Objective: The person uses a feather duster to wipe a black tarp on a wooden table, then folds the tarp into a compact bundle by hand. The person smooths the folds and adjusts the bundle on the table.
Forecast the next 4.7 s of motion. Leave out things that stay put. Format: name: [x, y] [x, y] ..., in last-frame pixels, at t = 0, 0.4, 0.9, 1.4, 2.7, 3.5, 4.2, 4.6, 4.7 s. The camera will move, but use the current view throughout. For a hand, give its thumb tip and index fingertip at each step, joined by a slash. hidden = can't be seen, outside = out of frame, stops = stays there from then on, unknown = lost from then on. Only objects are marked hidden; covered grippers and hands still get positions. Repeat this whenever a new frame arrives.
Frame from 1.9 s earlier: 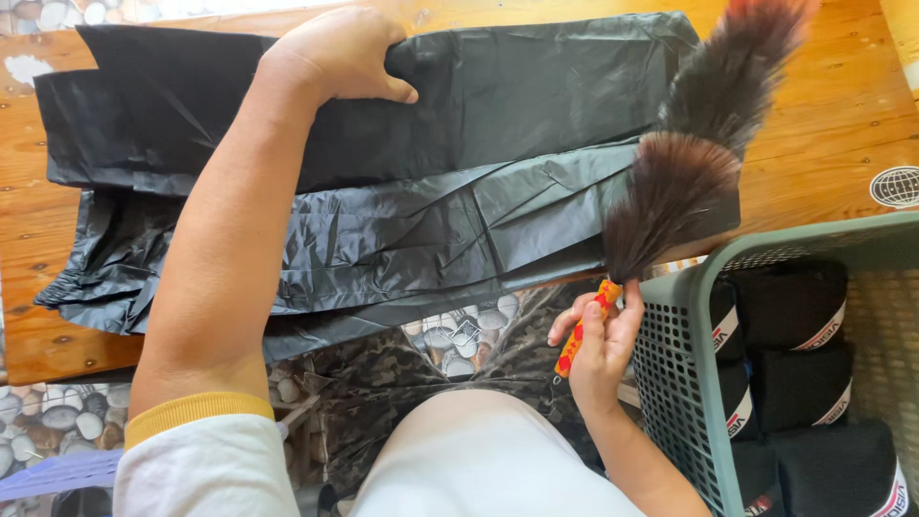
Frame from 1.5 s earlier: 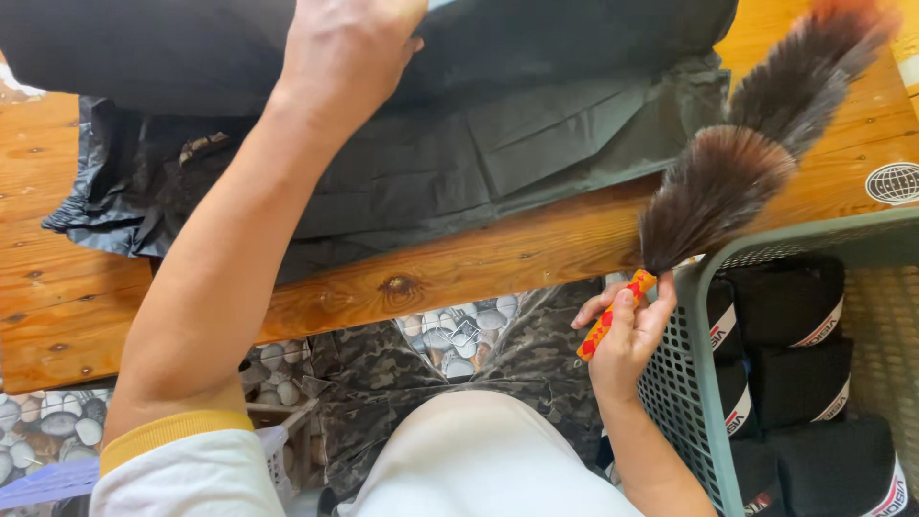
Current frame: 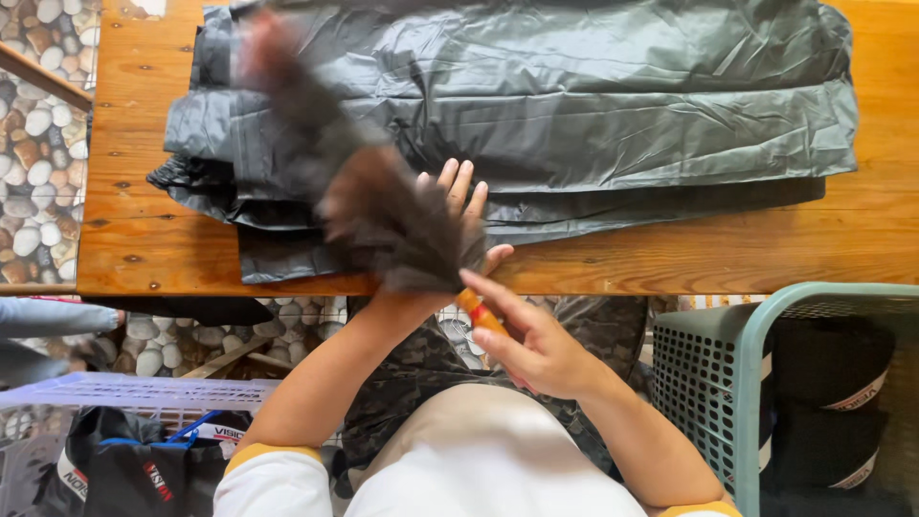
feather duster with orange handle: [373, 201] [831, 188] [679, 155] [544, 176] [774, 142] [418, 182] [472, 178] [793, 178] [699, 159]
black tarp: [517, 126] [517, 126] [517, 126] [523, 139] [513, 133] [492, 139] stops
left hand: [506, 249]/[485, 186] [513, 251]/[486, 189] [488, 261]/[470, 203] [460, 222]/[468, 184] [501, 99]/[486, 47] [262, 52]/[232, 16] [279, 60]/[236, 19] [305, 66]/[262, 20] [317, 65]/[264, 2]
right hand: [486, 338]/[470, 282] [710, 270]/[746, 247] [662, 296]/[680, 257] [584, 324]/[598, 275] [668, 299]/[699, 266] [484, 334]/[482, 277] [525, 322]/[526, 272] [685, 291]/[706, 270] [623, 302]/[645, 273]

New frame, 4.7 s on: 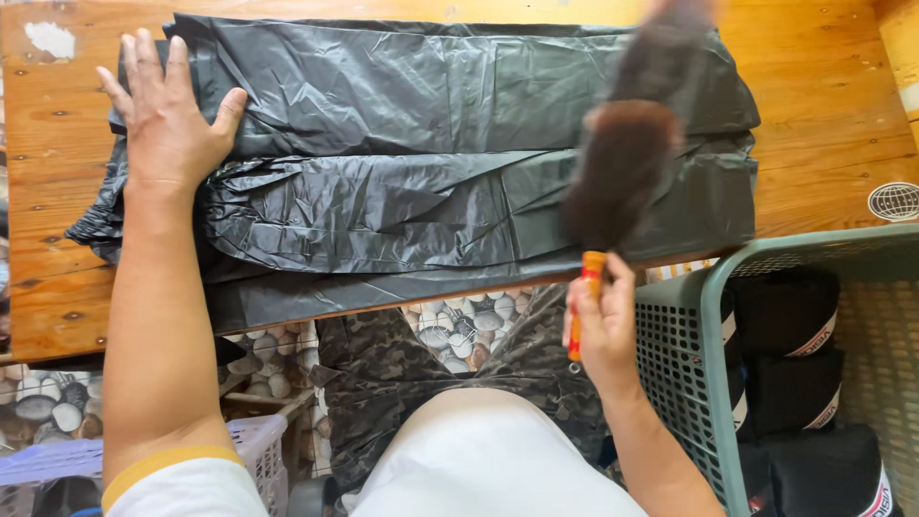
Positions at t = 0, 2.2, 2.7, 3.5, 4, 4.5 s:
feather duster with orange handle: [629, 141] [409, 261] [540, 207] [465, 307] [350, 237] [380, 210]
right hand: [581, 287]/[599, 256] [513, 369]/[501, 325] [577, 348]/[564, 314] [589, 408]/[576, 364] [456, 362]/[444, 318] [489, 356]/[483, 304]

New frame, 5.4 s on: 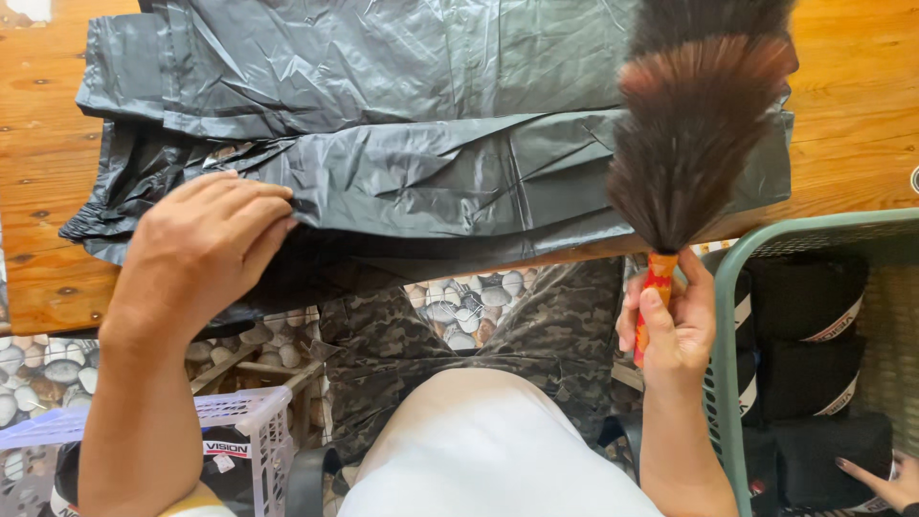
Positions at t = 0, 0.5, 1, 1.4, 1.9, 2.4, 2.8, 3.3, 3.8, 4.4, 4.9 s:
feather duster with orange handle: [692, 108] [667, 122] [637, 137] [430, 141] [614, 120] [682, 127] [598, 131] [589, 130] [489, 140] [401, 227] [795, 140]
left hand: [290, 211]/[283, 212] [262, 26]/[231, 12] [211, 87]/[168, 32] [163, 80]/[145, 56] [245, 152]/[219, 107] [274, 172]/[265, 164] [248, 81]/[223, 70] [197, 80]/[187, 57] [193, 89]/[182, 62] [207, 83]/[197, 64] [419, 278]/[393, 225]
right hand: [651, 293]/[671, 245] [610, 319]/[632, 271] [554, 290]/[576, 251] [461, 311]/[466, 264] [589, 275]/[598, 244] [626, 278]/[637, 251] [563, 315]/[581, 268] [536, 290]/[553, 250] [542, 290]/[547, 242] [501, 348]/[496, 296] [647, 265]/[663, 248]

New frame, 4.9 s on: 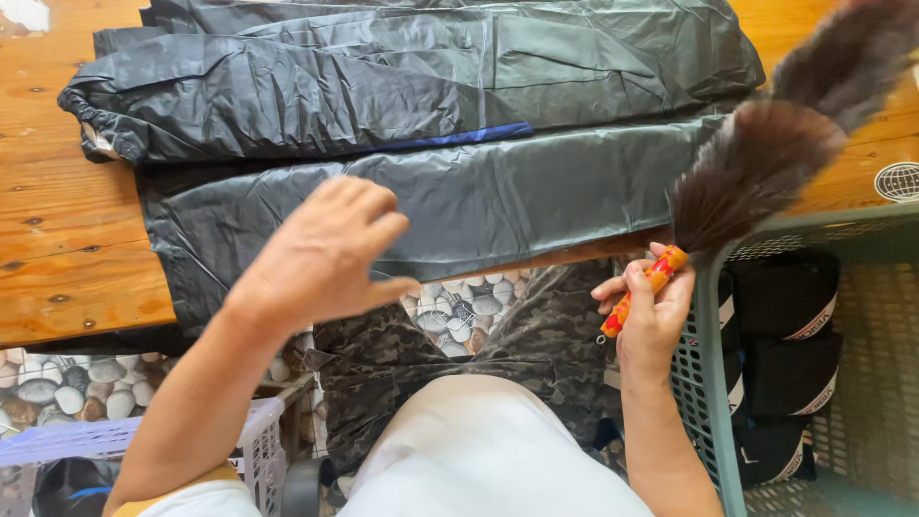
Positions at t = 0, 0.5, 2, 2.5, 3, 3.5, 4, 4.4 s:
feather duster with orange handle: [768, 146] [761, 132] [538, 137] [262, 204] [348, 151] [126, 224] [275, 165] [683, 80]
black tarp: [424, 146] [436, 150] [439, 73] [435, 82] [407, 84] stops
left hand: [417, 280]/[391, 228] [386, 279]/[393, 254] [170, 64]/[118, 51] [140, 58]/[133, 60] outside/[24, 59] outside [28, 37]/[45, 37] [255, 85]/[237, 70]
right hand: [636, 266]/[650, 250] [636, 256]/[660, 240] [523, 298]/[541, 251] [389, 336]/[386, 276] [366, 332]/[379, 270] [295, 341]/[289, 278] [388, 332]/[383, 265] [647, 209]/[678, 176]

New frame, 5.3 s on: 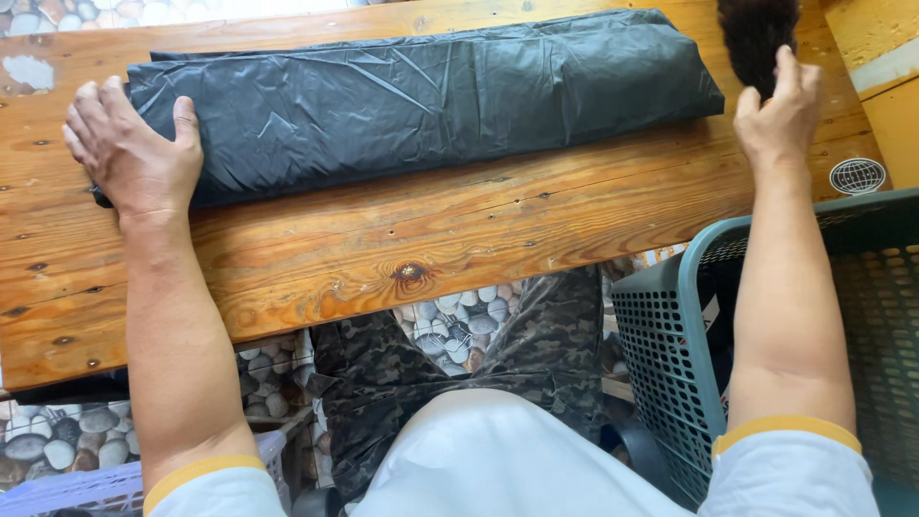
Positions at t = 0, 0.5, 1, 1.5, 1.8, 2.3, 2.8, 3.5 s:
black tarp: [416, 106] [425, 120] [429, 128] [429, 130] [427, 128] [416, 130] stops
left hand: [185, 101]/[119, 84] [159, 117]/[132, 113] [389, 105]/[358, 56] [315, 124]/[283, 80] [253, 123]/[214, 84] [247, 124]/[212, 88] [243, 123]/[207, 88] [237, 130]/[209, 96]
right hand: [750, 91]/[780, 53] [667, 79]/[690, 86] [490, 130]/[491, 69] [583, 82]/[595, 45] [601, 75]/[603, 47] [648, 43]/[650, 27] [454, 148]/[449, 97] [618, 89]/[628, 56]

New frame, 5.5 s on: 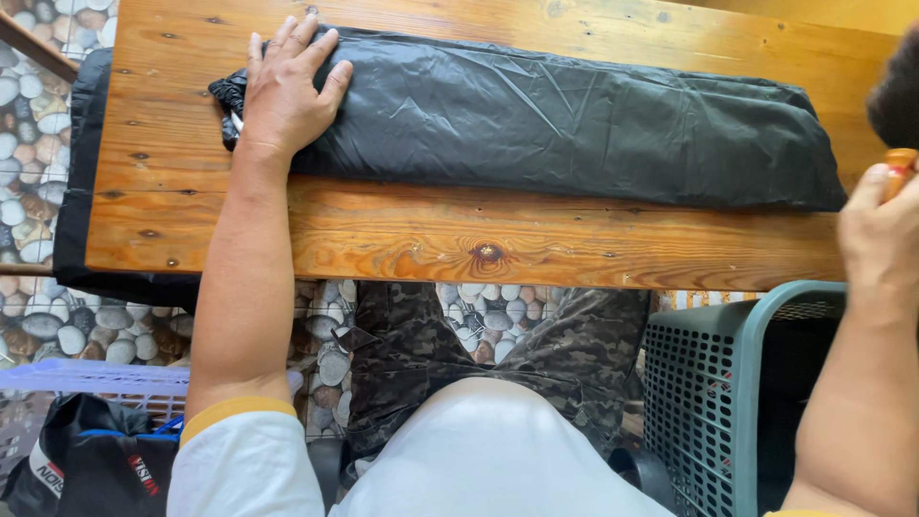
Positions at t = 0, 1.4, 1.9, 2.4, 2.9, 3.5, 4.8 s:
feather duster with orange handle: hidden [306, 161] [314, 150] [575, 162] [494, 197] [763, 97] [893, 126]
left hand: [349, 68]/[339, 35] outside [133, 10]/outside [364, 75]/[351, 45] [324, 26]/[325, 21] [336, 39]/[325, 22] [342, 55]/[327, 30]

